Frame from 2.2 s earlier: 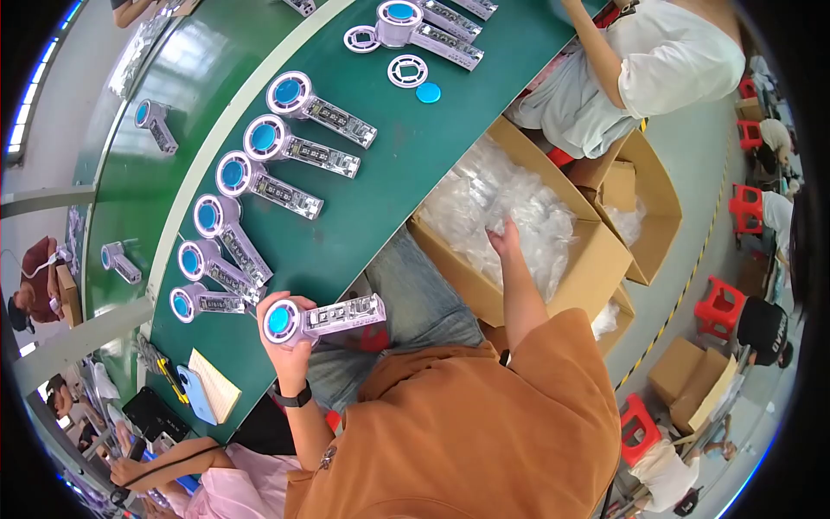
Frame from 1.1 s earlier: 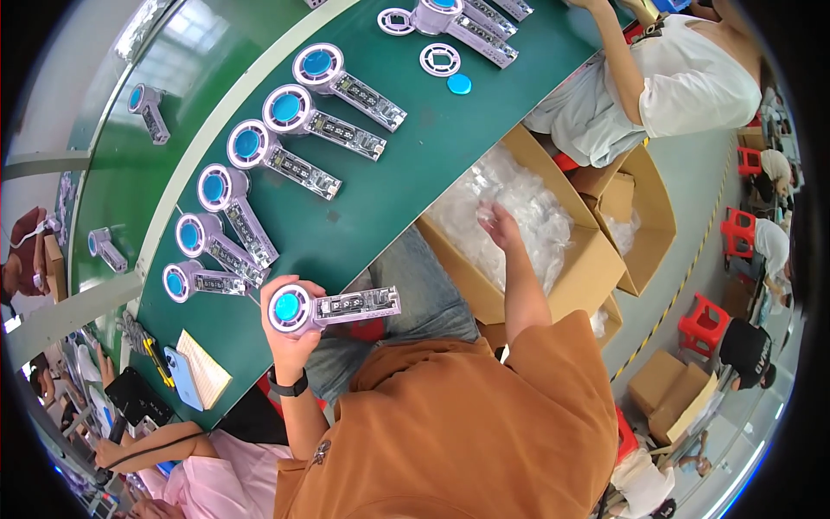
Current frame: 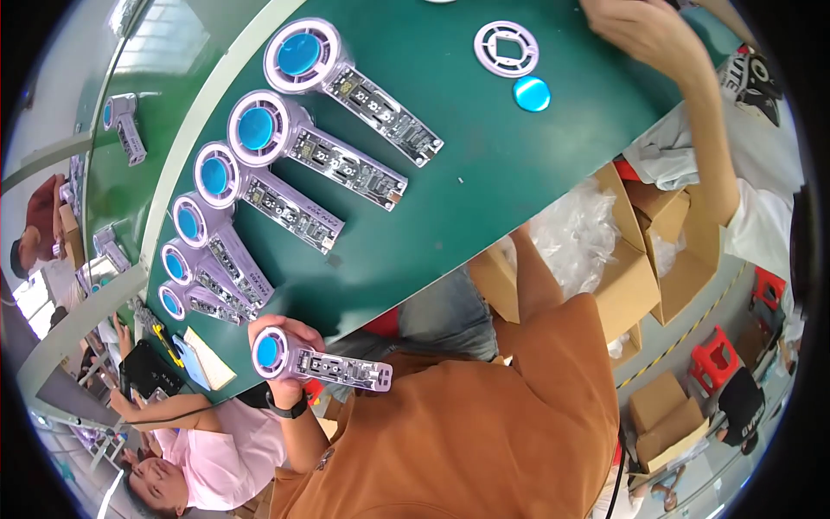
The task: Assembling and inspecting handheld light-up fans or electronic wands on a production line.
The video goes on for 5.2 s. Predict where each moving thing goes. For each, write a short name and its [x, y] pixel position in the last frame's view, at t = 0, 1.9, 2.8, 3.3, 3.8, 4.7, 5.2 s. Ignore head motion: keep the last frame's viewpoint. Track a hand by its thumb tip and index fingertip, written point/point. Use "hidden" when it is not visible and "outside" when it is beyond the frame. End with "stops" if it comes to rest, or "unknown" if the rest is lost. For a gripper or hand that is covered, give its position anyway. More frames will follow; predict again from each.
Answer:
lilac handheld fan with blue cap: [318, 363] [308, 361] [326, 345] [314, 339] [302, 373] [269, 423] [225, 431]
clear plastic handle cover: hidden hidden hidden hidden hidden [392, 431] [294, 450]
left hand: [293, 386]/[277, 314] [299, 390]/[278, 312] [328, 356]/[288, 317] [292, 370]/[270, 303] [279, 398]/[256, 322] [260, 442]/[239, 389] [239, 441]/[191, 410]
right hand: [508, 214]/[514, 195] [498, 213]/[501, 201] [554, 223]/[550, 217] [537, 232]/[535, 226] [530, 228]/[531, 212] [429, 479]/[398, 395] [251, 426]/[263, 418]

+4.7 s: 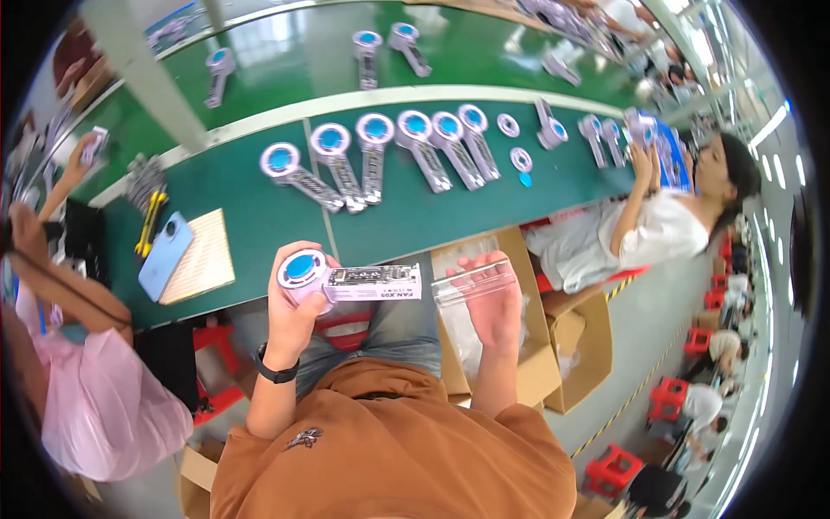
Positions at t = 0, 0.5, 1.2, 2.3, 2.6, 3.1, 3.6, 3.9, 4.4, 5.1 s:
lilac handheld fan with blue cap: [348, 279] [269, 278] [311, 307] [317, 304] [313, 308] [316, 312] [316, 314] [313, 317] [309, 310] [315, 305]
clear plastic handle cover: [472, 282] [384, 296] [341, 312] [343, 306] [341, 314] [345, 316] [344, 316] [341, 320] [337, 307] [337, 288]
left hand: [325, 296]/[314, 248] [262, 308]/[234, 238] [271, 279]/[313, 289] [276, 257]/[315, 286] [280, 257]/[311, 290] [283, 272]/[317, 294] [277, 278]/[313, 296] [277, 278]/[312, 297] [274, 275]/[307, 290] [261, 281]/[294, 289]
right hand: [514, 287]/[484, 250] [363, 252]/[336, 277] [329, 332]/[334, 307] [329, 332]/[337, 315] [330, 343]/[336, 323] [339, 342]/[338, 317] [332, 341]/[337, 317] [329, 344]/[334, 320] [326, 324]/[330, 298] [343, 318]/[337, 279]

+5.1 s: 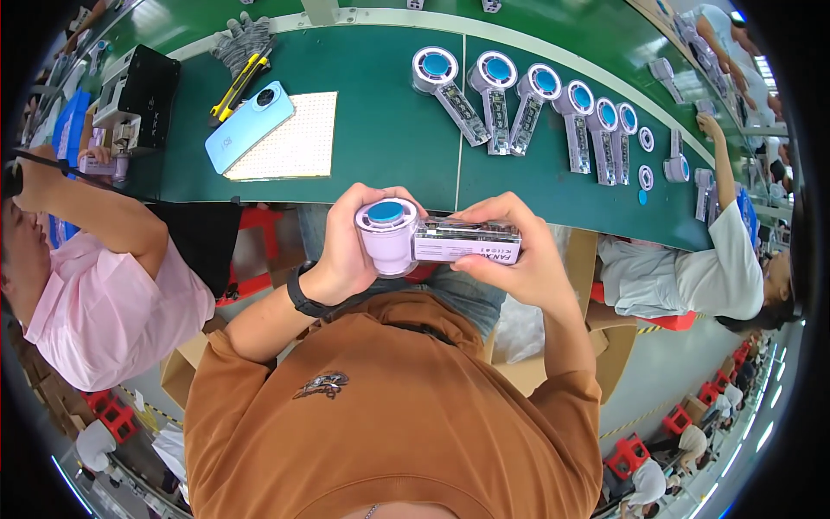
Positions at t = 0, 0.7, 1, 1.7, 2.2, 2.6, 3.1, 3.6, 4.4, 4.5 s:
lilac handheld fan with blue cap: [434, 239] [439, 220] [508, 209] [543, 187] [497, 224] [487, 242] [464, 246] [510, 231] [498, 230] [496, 230]
lilac handheld fan with blue cap: outside outside outside outside [357, 86] [393, 87] [425, 69] stops
pair of lilac handheld fans: [454, 5] [454, 5] [454, 5] [454, 5] [454, 5] [454, 5] [454, 5] outside [349, 49] [346, 61]
left hand: [376, 189]/[415, 212] [393, 149]/[437, 181] outside [214, 5]/[203, 16] [350, 121]/[332, 115] [409, 128]/[386, 118] [431, 10]/outside outside [378, 90]/[346, 73] [377, 99]/[346, 84]
right hand: [461, 265]/[472, 222] [465, 244]/[464, 214] [504, 238]/[480, 215] [521, 235]/[497, 206] [488, 275]/[478, 244] [487, 290]/[474, 266] [471, 284]/[461, 254] [495, 272]/[491, 248] stops

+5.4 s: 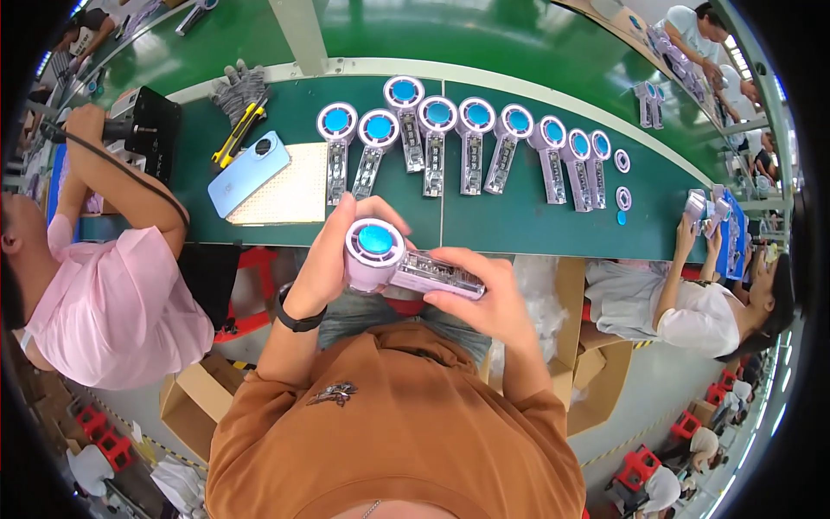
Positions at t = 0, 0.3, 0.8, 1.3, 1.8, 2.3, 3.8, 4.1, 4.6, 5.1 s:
lilac handheld fan with blue cap: [409, 263] [404, 263] [415, 263] [415, 266] [465, 86] [451, 29] hidden hidden hidden hidden
clear plastic handle cover: [441, 272] [437, 269] [447, 267] [447, 271] [497, 107] [455, 43] hidden hidden hidden hidden
crumpled clear plastic wrap: hidden hidden hidden hidden hidden hidden [497, 342] [487, 361] [525, 410] [454, 434]
left hand: [348, 194]/[402, 233] [346, 194]/[398, 239] [354, 200]/[403, 239] [358, 209]/[403, 244] [341, 128]/[342, 110] [342, 149]/[323, 112] [242, 114]/[236, 93] [265, 113]/[255, 99] [298, 99]/[281, 83] [281, 77]/[276, 58]
right hand: [431, 301]/[435, 259] [425, 295]/[433, 260] [435, 292]/[439, 261] [434, 297]/[437, 264] [490, 128]/[495, 116] [447, 66]/[473, 57] [495, 340]/[521, 333] [471, 364]/[475, 367] [520, 416]/[523, 411] [449, 409]/[457, 416]

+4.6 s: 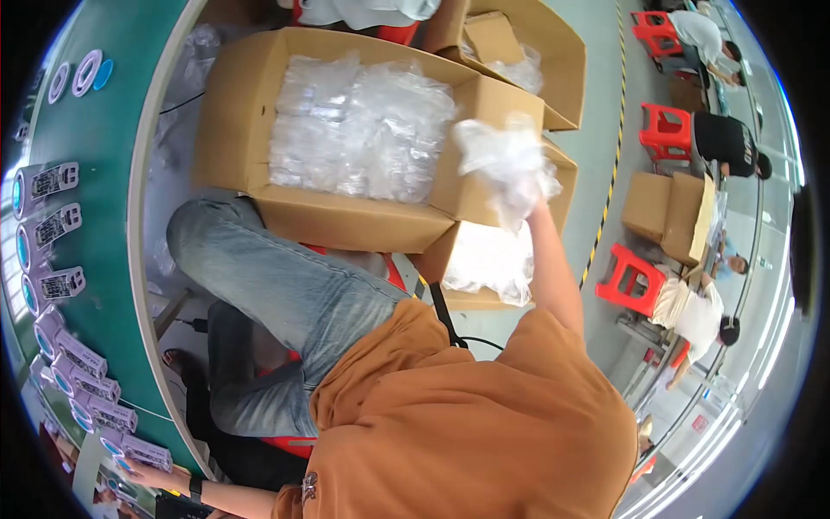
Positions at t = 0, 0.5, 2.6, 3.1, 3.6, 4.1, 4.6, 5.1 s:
crumpled clear plastic wrap: [508, 166] [508, 240] [504, 254] [499, 254] [486, 267] stops
left hand: [122, 458]/[119, 457] [115, 463]/[107, 461] outside/[153, 513] outside outside/[190, 513] [247, 385]/[232, 370] [253, 389]/[232, 380] [247, 385]/[230, 376]
right hand: [514, 176]/[510, 166] [474, 236]/[488, 227] [483, 270]/[505, 241] [444, 279]/[450, 257] [438, 263]/[438, 246] [454, 209]/[458, 201] [377, 94]/[401, 60] [393, 203]/[398, 197]

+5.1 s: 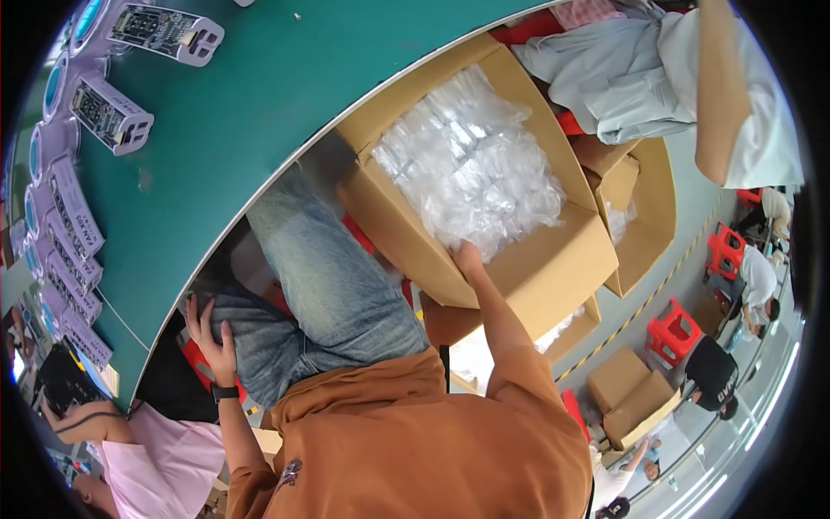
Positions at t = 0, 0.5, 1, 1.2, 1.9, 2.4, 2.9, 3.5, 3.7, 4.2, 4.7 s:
small clear plastic wrap: hidden hidden hidden [424, 174] [444, 197] [463, 228] [471, 251] [481, 278] [477, 292] [466, 324] [464, 318]
right hand: [450, 247]/[456, 244] [455, 247]/[473, 240] [418, 150]/[444, 142] [393, 169]/[426, 136] [441, 217]/[458, 201] [456, 245]/[462, 229] [471, 240]/[481, 224] [491, 257]/[507, 238] [498, 279]/[511, 262] [455, 318]/[457, 306] [448, 328]/[460, 315]

